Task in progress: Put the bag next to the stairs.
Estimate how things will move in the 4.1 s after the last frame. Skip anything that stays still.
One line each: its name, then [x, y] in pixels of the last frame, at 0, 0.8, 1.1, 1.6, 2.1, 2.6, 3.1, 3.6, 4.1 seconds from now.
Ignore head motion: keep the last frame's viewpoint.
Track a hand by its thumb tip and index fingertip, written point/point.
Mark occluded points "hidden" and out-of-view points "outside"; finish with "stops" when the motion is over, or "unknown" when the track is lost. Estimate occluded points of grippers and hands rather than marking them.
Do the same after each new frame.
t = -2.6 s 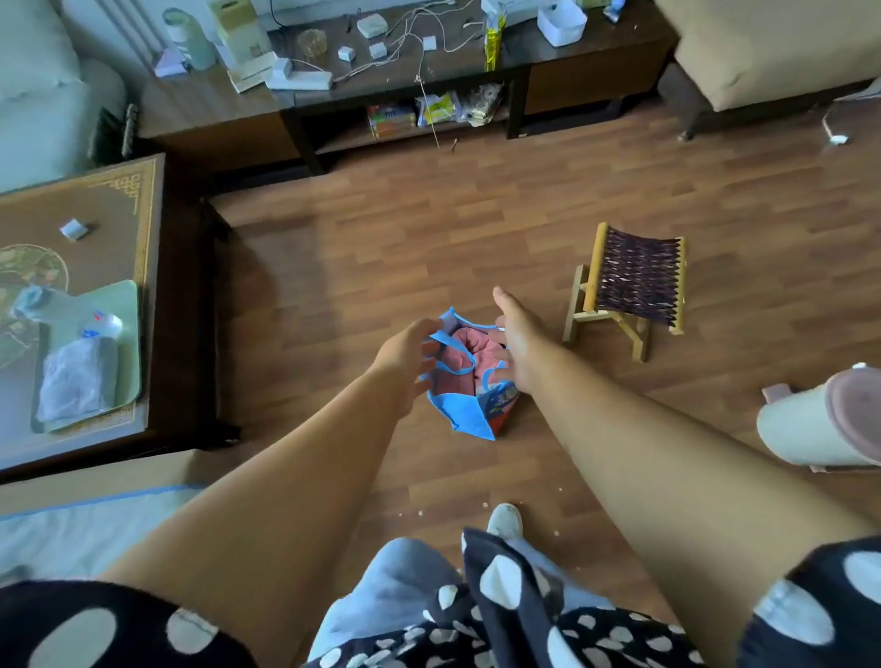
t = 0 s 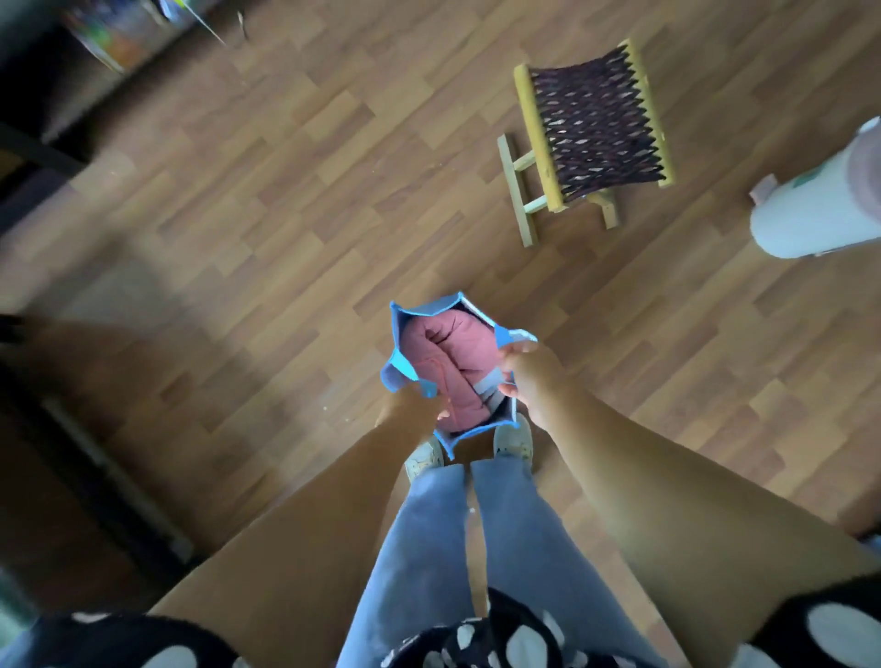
blue tote bag with clothes: [454, 369] [655, 445] [831, 487] outside outside outside outside outside outside
left hand: [444, 398]/[440, 394] outside/[830, 483] outside outside outside outside outside outside outside
right hand: [504, 365]/[500, 355] [855, 497]/[855, 464] outside outside outside outside outside outside outside

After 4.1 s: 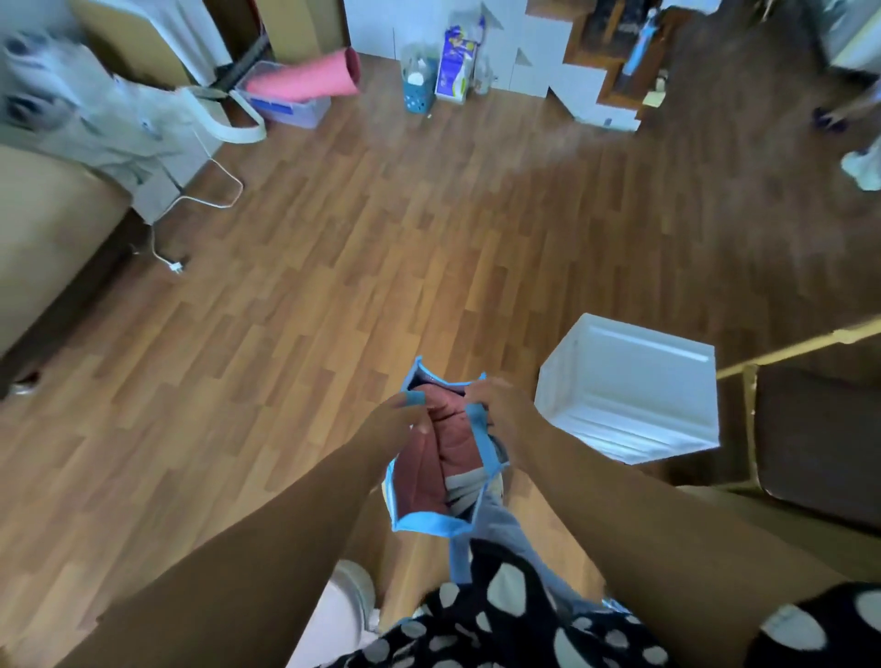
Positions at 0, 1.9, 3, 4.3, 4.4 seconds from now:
blue tote bag with clothes: [440, 452] [589, 40] outside outside outside
left hand: [428, 428]/[433, 415] [584, 10]/[585, 4] outside unknown
right hand: [470, 405]/[484, 402] [626, 0]/[628, 5] outside outside outside

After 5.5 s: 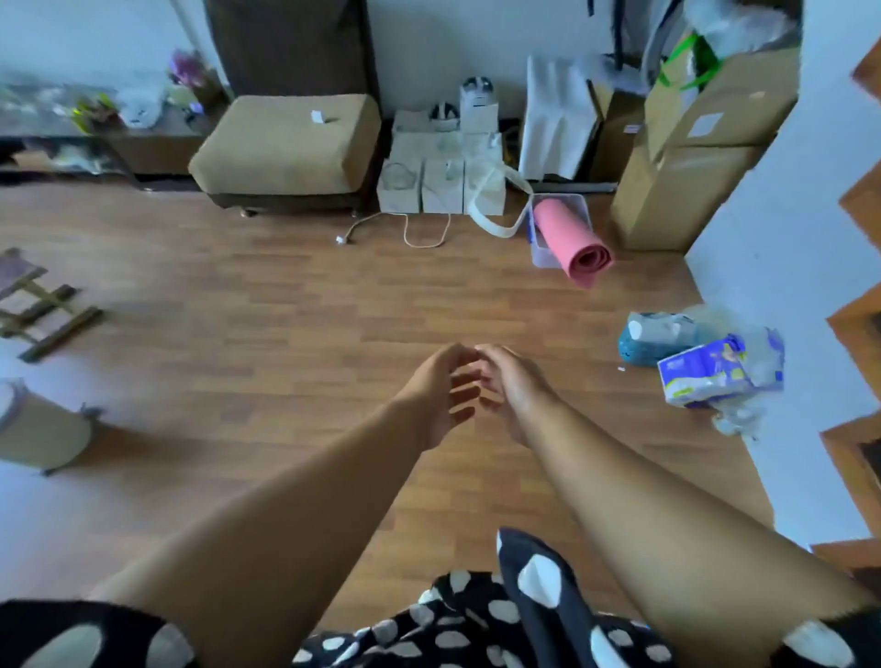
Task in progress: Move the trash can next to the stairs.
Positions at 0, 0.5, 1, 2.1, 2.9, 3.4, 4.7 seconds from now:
left hand: [475, 356]/[486, 360] [304, 288]/[315, 284] [152, 288]/[169, 285] outside outside outside outside
right hand: [473, 347]/[463, 357] [313, 285]/[308, 289] [165, 281]/[163, 286] outside outside outside outside

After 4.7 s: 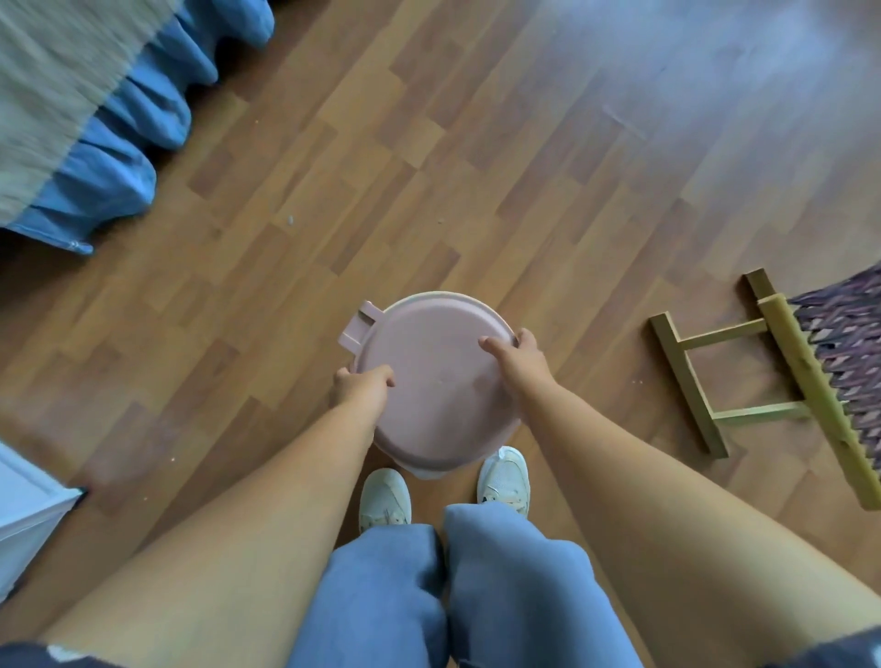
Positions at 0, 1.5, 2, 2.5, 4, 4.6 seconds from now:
white trash can with pink lid: [439, 381] outside hidden hidden hidden hidden

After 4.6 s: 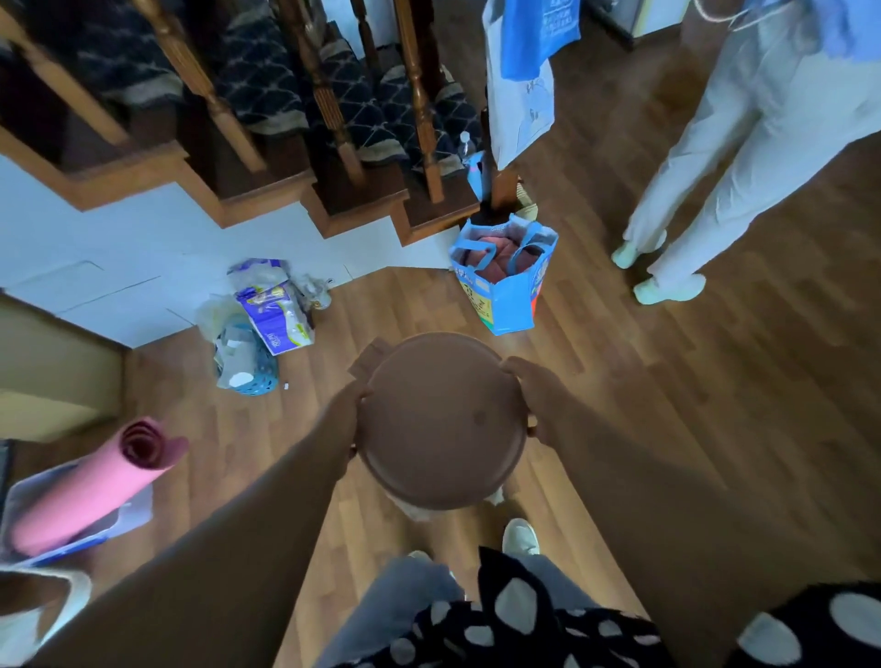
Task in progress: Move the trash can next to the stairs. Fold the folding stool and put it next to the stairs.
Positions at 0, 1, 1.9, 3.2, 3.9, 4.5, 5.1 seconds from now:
white trash can with pink lid: [440, 421] [416, 246] [425, 278] [423, 222] [423, 222] hidden hidden
left hand: [372, 390]/[376, 404] [381, 217]/[383, 223] [403, 263]/[403, 270] [437, 208]/[430, 216] [527, 213]/[518, 222] [605, 367]/[594, 379] outside
right hand: [500, 363]/[498, 372] [466, 233]/[467, 247] [455, 272]/[457, 276] [457, 222]/[459, 236] [556, 219]/[547, 243] [644, 397]/[624, 403] outside

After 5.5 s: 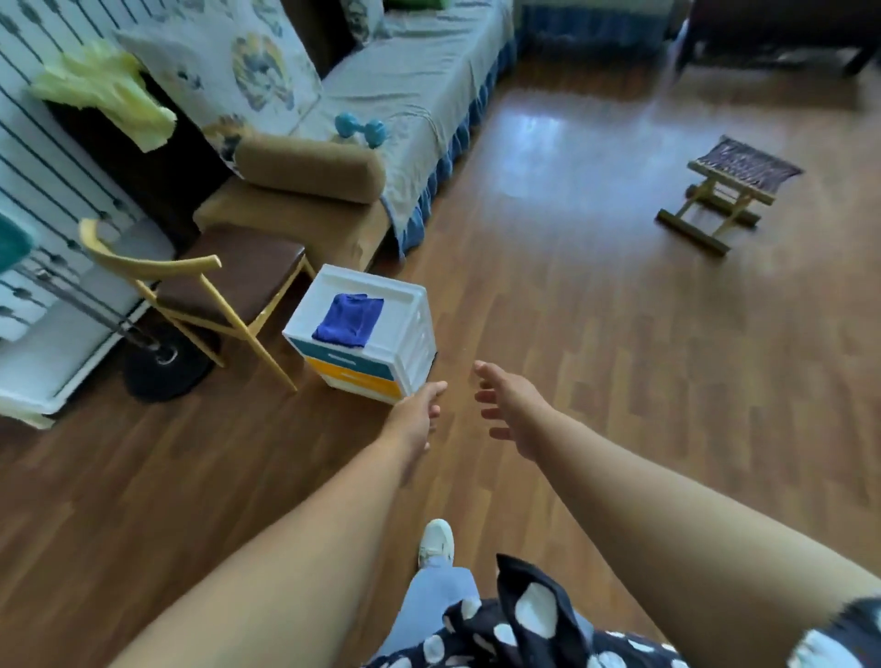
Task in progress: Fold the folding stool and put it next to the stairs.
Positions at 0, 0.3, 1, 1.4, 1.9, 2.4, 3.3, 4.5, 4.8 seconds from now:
left hand: [444, 383]/[448, 396] [499, 295]/[500, 312] [636, 179]/[636, 200] [679, 141]/[678, 159] [749, 72]/[740, 96] [806, 53]/[798, 74] outside/[846, 6] [813, 49]/[809, 62] [802, 88]/[795, 102]
right hand: [476, 363]/[475, 384] [547, 294]/[538, 318] [688, 181]/[670, 207] [723, 148]/[705, 174] [789, 82]/[769, 106] [844, 63]/[821, 90] outside/[867, 12] [833, 33]/[835, 43] [808, 76]/[809, 87]

